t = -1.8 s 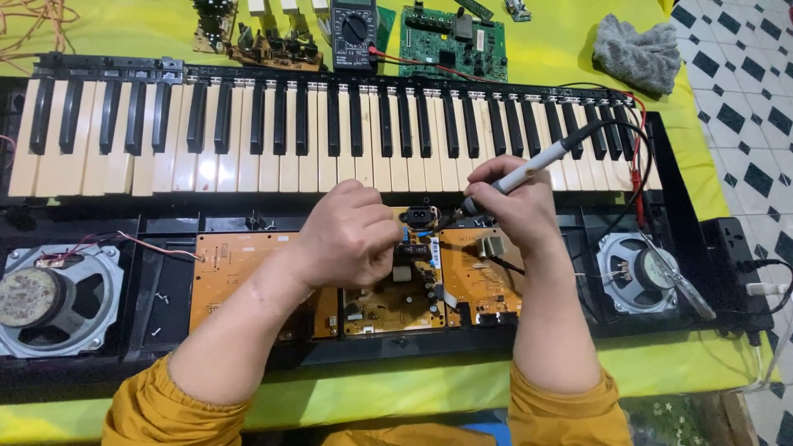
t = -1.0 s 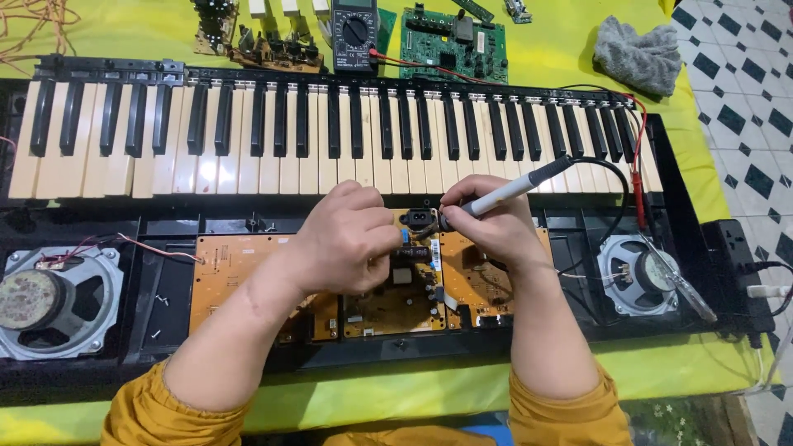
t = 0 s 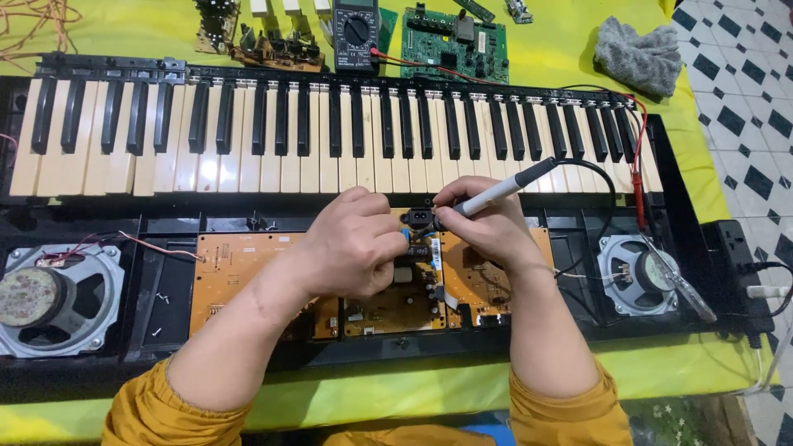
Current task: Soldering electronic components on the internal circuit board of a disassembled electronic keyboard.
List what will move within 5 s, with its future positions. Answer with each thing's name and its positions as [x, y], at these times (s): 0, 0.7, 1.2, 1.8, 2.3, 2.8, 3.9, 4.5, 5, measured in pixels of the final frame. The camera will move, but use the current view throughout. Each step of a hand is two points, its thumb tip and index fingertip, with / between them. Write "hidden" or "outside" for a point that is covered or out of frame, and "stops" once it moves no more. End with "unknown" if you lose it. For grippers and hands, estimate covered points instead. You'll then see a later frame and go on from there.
white and gray soldering iron: [491, 195] [503, 194] [490, 197] [505, 193] [504, 195] [524, 262] [521, 327] [524, 323] [599, 426]
yellow-handled thin metal tool: hidden hidden hidden hidden hidden [369, 235] [375, 254] [382, 262] [370, 253]
left hand: [380, 252]/[387, 251] [378, 244]/[387, 244] [381, 245]/[388, 241] [376, 240]/[382, 241] [379, 243]/[379, 246] [377, 235]/[379, 236] [385, 250]/[387, 257] [396, 262]/[392, 262] [383, 251]/[385, 254]
right hand: [436, 211]/[434, 206] [447, 207]/[442, 203] [440, 213]/[434, 208] [450, 205]/[446, 200] [446, 207]/[443, 201] [483, 272]/[480, 242] [499, 311]/[503, 304] [501, 308]/[504, 305] [584, 434]/[572, 432]

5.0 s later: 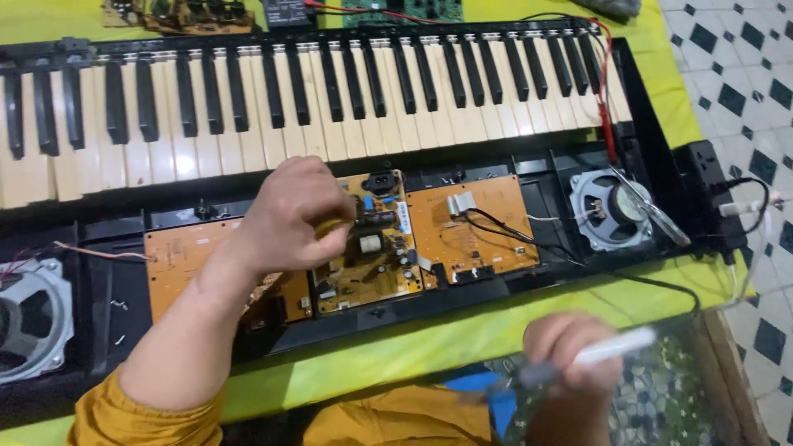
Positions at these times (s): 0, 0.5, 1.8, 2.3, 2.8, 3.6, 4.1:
white and gray soldering iron: [576, 362] [597, 279] [505, 263] [498, 264] [496, 262] [501, 219] [491, 209]
right hand: [562, 372]/[551, 372] [589, 277]/[601, 263] [456, 250]/[465, 246] [456, 256]/[460, 247] [455, 257]/[459, 246] [451, 221]/[461, 204] [438, 213]/[449, 202]

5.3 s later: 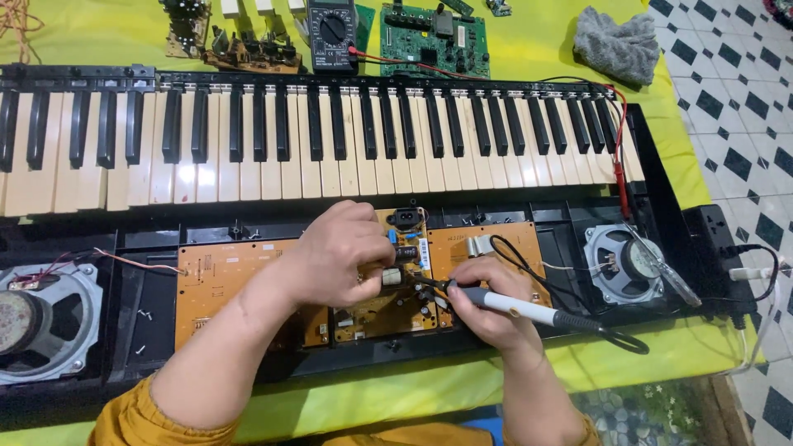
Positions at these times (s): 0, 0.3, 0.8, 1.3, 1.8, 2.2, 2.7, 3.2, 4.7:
white and gray soldering iron: [499, 302] [495, 304] [530, 290] [515, 290] [512, 291] [521, 293] [514, 293] [518, 293] [503, 306]
left hand: [379, 272]/[379, 268] [380, 271]/[376, 266] [381, 262]/[381, 262] [387, 263]/[385, 261] [387, 263]/[385, 261] [382, 261]/[384, 264] [390, 267]/[388, 267] [384, 263]/[385, 265] [381, 286]/[387, 289]
right hand: [447, 284]/[456, 282] [445, 285]/[454, 281] [477, 267]/[485, 273] [468, 268]/[472, 271] [464, 269]/[471, 272] [470, 272]/[478, 277] [466, 272]/[473, 277] [468, 273]/[475, 278] [448, 287]/[457, 285]

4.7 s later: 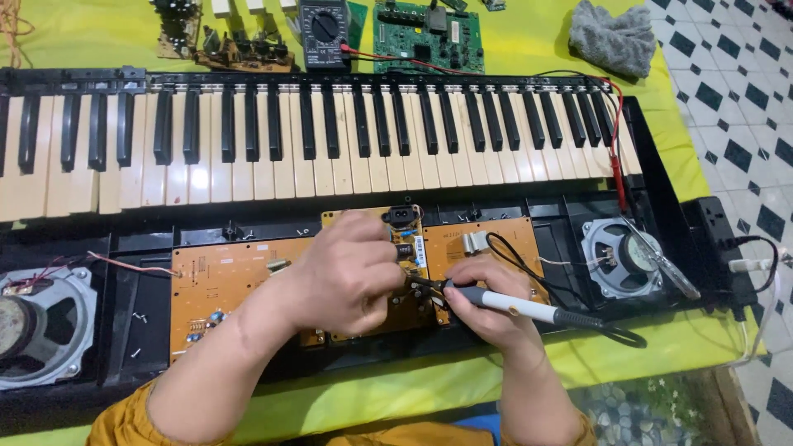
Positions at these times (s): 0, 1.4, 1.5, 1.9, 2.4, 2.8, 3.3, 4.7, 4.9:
white and gray soldering iron: [498, 302] [496, 308] [496, 308] [491, 315] [492, 324] [484, 339] [483, 333] [487, 328] [487, 327]
left hand: [374, 285]/[380, 288] [383, 304]/[387, 304] [385, 304]/[389, 304] [384, 305]/[387, 303] [386, 303]/[388, 305] [388, 304]/[390, 302] [380, 303]/[382, 301] [385, 308]/[384, 304] [385, 310]/[383, 306]
right hand: [443, 285]/[452, 283] [440, 293]/[445, 293] [440, 294]/[446, 294] [434, 298]/[440, 298] [437, 307]/[442, 306] [432, 319]/[433, 317] stops

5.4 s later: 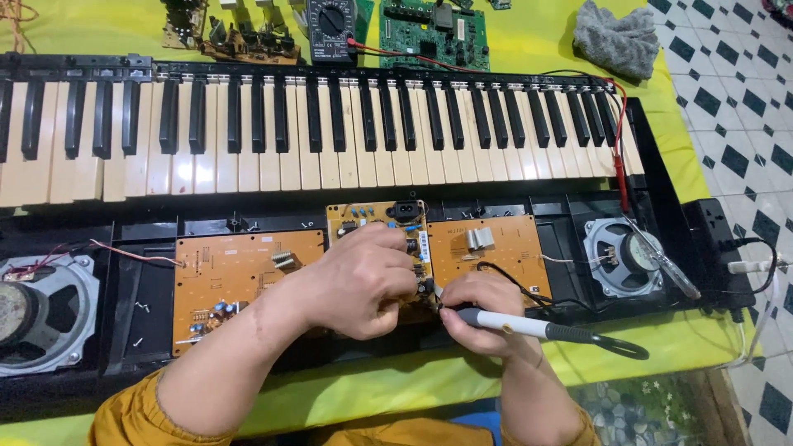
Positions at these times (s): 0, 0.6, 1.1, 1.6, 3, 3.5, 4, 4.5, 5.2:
white and gray soldering iron: [494, 321] [499, 318] [494, 319] [498, 317] [507, 311] [509, 309] [512, 312] [520, 311] [508, 311]
right hand: [437, 312]/[441, 309] [442, 309]/[444, 309] [439, 315]/[440, 317] [442, 303]/[446, 305] [453, 295]/[455, 297] [456, 294]/[457, 295] [458, 297]/[459, 297] [462, 298]/[467, 298] [452, 297]/[453, 299]

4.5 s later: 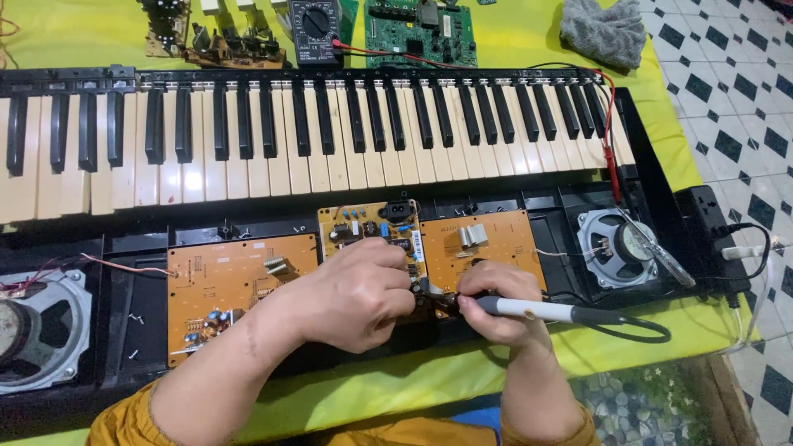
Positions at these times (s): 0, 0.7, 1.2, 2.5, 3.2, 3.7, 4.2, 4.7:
white and gray soldering iron: [514, 307] [502, 308] [522, 300] [493, 312] [496, 323] [492, 322] stops
yellow-handled thin metal tool: hidden hidden hidden hidden [379, 349] [369, 363] [381, 359] [384, 358]
left hand: [393, 313]/[394, 309] [391, 308]/[394, 306] [395, 307]/[393, 305] [380, 312]/[388, 307] [377, 355]/[387, 358] [374, 350]/[377, 348] [383, 351]/[389, 349] [387, 351]/[392, 350]
right hand: [456, 297]/[461, 297] [446, 296]/[447, 298] [463, 289]/[468, 290] [439, 304]/[444, 301] [440, 311]/[444, 312] stops

